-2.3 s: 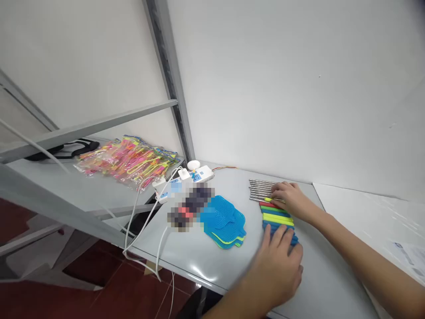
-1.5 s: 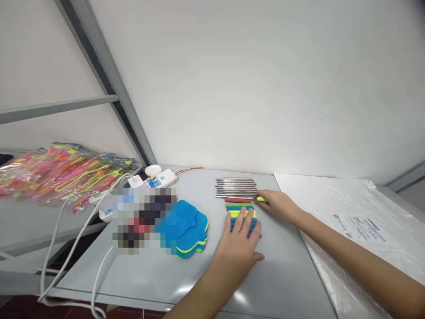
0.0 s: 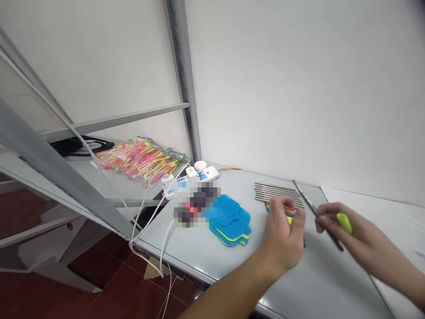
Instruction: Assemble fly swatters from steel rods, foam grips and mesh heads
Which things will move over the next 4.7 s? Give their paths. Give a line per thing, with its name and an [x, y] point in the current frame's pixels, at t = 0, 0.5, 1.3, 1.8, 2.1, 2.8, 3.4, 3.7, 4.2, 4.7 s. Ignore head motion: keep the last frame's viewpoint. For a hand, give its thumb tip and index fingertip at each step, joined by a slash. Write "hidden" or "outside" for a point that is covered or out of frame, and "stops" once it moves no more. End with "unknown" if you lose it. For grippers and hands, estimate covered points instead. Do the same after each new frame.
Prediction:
neon yellow foam grip: [345, 222] [330, 298] [339, 288] [349, 292] [340, 295] [316, 220] [280, 200] [283, 241] [292, 241] [292, 241]
telescopic steel rod: [317, 215] [273, 236] [315, 245] [313, 249] [292, 255] [272, 244] [273, 248] [273, 249] [293, 270] [299, 255]
blue foam grip: hidden [290, 238] [290, 238] [290, 238] [290, 238] [290, 238] [290, 238] [290, 238] [290, 238] [327, 229]
left hand: [300, 211]/[298, 206] [248, 206]/[264, 216] [296, 222]/[314, 236] [298, 230]/[309, 238] [276, 240]/[282, 243] [251, 225]/[257, 229] [250, 226]/[258, 232] [250, 227]/[258, 233] [265, 234]/[273, 246] [272, 224]/[279, 233]
right hand: [320, 219]/[316, 217] [307, 291]/[306, 298] [316, 280]/[324, 292] [336, 290]/[330, 301] [328, 297]/[318, 297] [323, 226]/[320, 224] [283, 203]/[281, 201] [289, 246]/[290, 245] [286, 239]/[289, 239] [321, 229]/[323, 227]

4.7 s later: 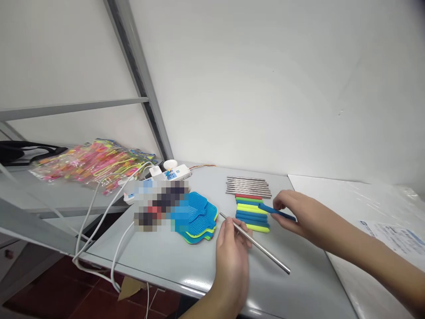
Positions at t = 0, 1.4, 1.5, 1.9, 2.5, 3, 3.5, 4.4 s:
telescopic steel rod: [255, 243] [247, 238] [250, 238] [266, 259] [225, 266] [118, 264] [134, 278] [280, 270]
blue foam grip: [278, 213] [307, 287] [306, 287] [297, 291] [239, 299] outside outside outside
blue mesh swatter head: [192, 208] [192, 208] [192, 208] [192, 208] [192, 208] [184, 213] [181, 220] [323, 215]
left hand: [231, 216]/[239, 224] [220, 211]/[230, 215] [227, 217]/[237, 222] [254, 242]/[265, 256] [211, 249]/[226, 265] [113, 243]/[127, 255] [129, 257]/[145, 270] [287, 256]/[299, 271]
right hand: [276, 214]/[279, 212] [296, 289]/[279, 269] [295, 289]/[277, 270] [293, 295]/[270, 279] [240, 287]/[231, 311] [177, 234]/[182, 207] [187, 233]/[183, 236] [326, 238]/[322, 245]

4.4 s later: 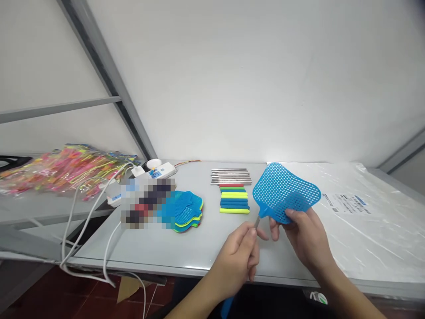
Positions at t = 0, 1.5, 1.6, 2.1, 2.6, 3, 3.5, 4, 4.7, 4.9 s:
telescopic steel rod: [251, 239] [250, 264] [252, 259] [254, 258] [262, 292] [310, 277] [374, 291] [347, 279] [397, 282] [338, 274]
blue foam grip: [227, 307] [213, 318] outside outside outside outside hidden hidden [173, 281] [209, 282]
blue mesh swatter head: [285, 192] [288, 218] [290, 215] [289, 216] [287, 228] [363, 190] outside hidden hidden outside
left hand: [255, 227]/[266, 238] [250, 259]/[260, 292] [252, 260]/[250, 296] [249, 259]/[250, 287] [256, 269]/[252, 297] [277, 273]/[270, 301] [231, 299]/[213, 318] [201, 289]/[187, 306] [175, 268]/[173, 282] [205, 269]/[207, 280]
right hand: [285, 209]/[281, 215] [269, 237]/[282, 256] [272, 231]/[288, 252] [269, 229]/[285, 257] [272, 237]/[292, 259] [293, 223]/[297, 251] [416, 188]/[397, 212] [347, 208]/[333, 228] [390, 203]/[378, 207] [311, 221]/[285, 226]

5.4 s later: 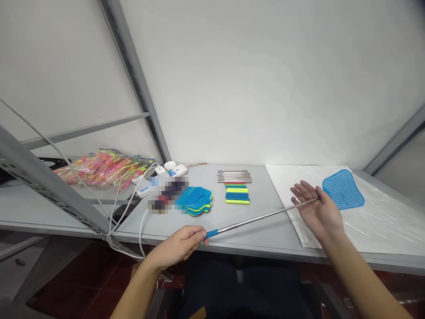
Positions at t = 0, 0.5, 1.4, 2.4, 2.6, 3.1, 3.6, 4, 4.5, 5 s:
neon yellow foam grip: [238, 202] [238, 202] [238, 202] [238, 202] [238, 202] [241, 212] [242, 213] [241, 210] [239, 203] [239, 203]
telescopic steel rod: [269, 214] [253, 221] [250, 207] [270, 190] stops
blue foam grip: [209, 235] [226, 240] [239, 231] [268, 203] stops
blue mesh swatter head: [343, 190] [294, 191] [264, 179] [269, 173] stops
telescopic steel rod: hidden hidden hidden hidden [231, 169] [230, 165] [229, 162] [232, 185] [235, 198] [256, 174]
blue foam grip: hidden [237, 198] [237, 198] [237, 198] [237, 198] [240, 207] [241, 205] [240, 203] [234, 205] [243, 202]
left hand: [206, 230]/[207, 245] [226, 237]/[226, 253] [240, 221]/[247, 234] [234, 207]/[238, 210] [232, 208]/[237, 205] [234, 211]/[235, 208] [235, 214]/[235, 211] [231, 211]/[233, 210] [232, 213]/[234, 214] [246, 198]/[248, 200]
right hand: [316, 187]/[304, 181] [287, 199]/[264, 201] [257, 216]/[251, 215] [266, 191]/[266, 188] [253, 177]/[252, 177] unknown

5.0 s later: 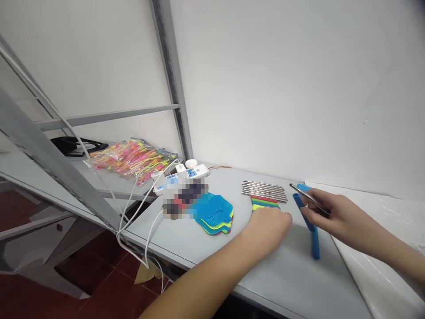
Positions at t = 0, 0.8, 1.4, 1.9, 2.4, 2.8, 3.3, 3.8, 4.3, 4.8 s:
telescopic steel rod: [310, 199] [346, 199] [346, 201] [344, 210] [324, 216] [320, 219] [187, 197] [160, 213] [229, 187] [310, 227]
blue foam grip: [275, 228] [301, 228] [301, 233] [305, 238] [304, 234] [306, 237] [189, 239] [154, 255] [210, 227] [265, 260]
blue mesh swatter head: [212, 210] [212, 210] [212, 210] [212, 210] [212, 210] [212, 210] [212, 210] [211, 211] [315, 187] [354, 206]
left hand: [283, 226]/[286, 229] [303, 233]/[306, 246] [304, 235]/[307, 239] [310, 234]/[315, 250] [306, 230]/[311, 247] [308, 231]/[313, 248] [190, 207]/[199, 213] [162, 222]/[171, 227] [229, 201]/[226, 209] [307, 234]/[292, 251]
right hand: [300, 210]/[310, 215] [341, 187]/[326, 194] [347, 188]/[335, 204] [333, 202]/[324, 219] [340, 198]/[319, 210] [336, 201]/[320, 220] [219, 205]/[219, 199] [195, 222]/[194, 224] [300, 162]/[298, 168] [350, 176]/[340, 191]

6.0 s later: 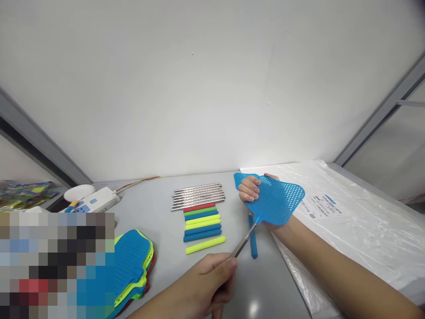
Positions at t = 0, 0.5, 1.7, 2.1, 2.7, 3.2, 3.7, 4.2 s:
telescopic steel rod: [242, 242] [242, 243] [228, 240] [221, 238] [219, 238] [229, 268] [213, 253] [210, 252]
blue foam grip: hidden hidden outside outside [197, 289] [189, 306] outside outside
blue mesh swatter head: [276, 200] [274, 202] [254, 195] [242, 190] [240, 191] [287, 161] [234, 193] [235, 196]
left hand: [239, 260]/[228, 287] [238, 259]/[228, 289] [230, 253]/[236, 262] [222, 247]/[231, 257] [213, 239]/[223, 269] [227, 263]/[219, 296] [216, 242]/[221, 271] [215, 239]/[220, 262]
right hand: [266, 171]/[262, 185] [264, 175]/[260, 188] [268, 177]/[246, 184] [232, 202]/[229, 214] [224, 209]/[220, 224] [277, 164]/[274, 172] [220, 214]/[228, 235] [223, 214]/[230, 232]

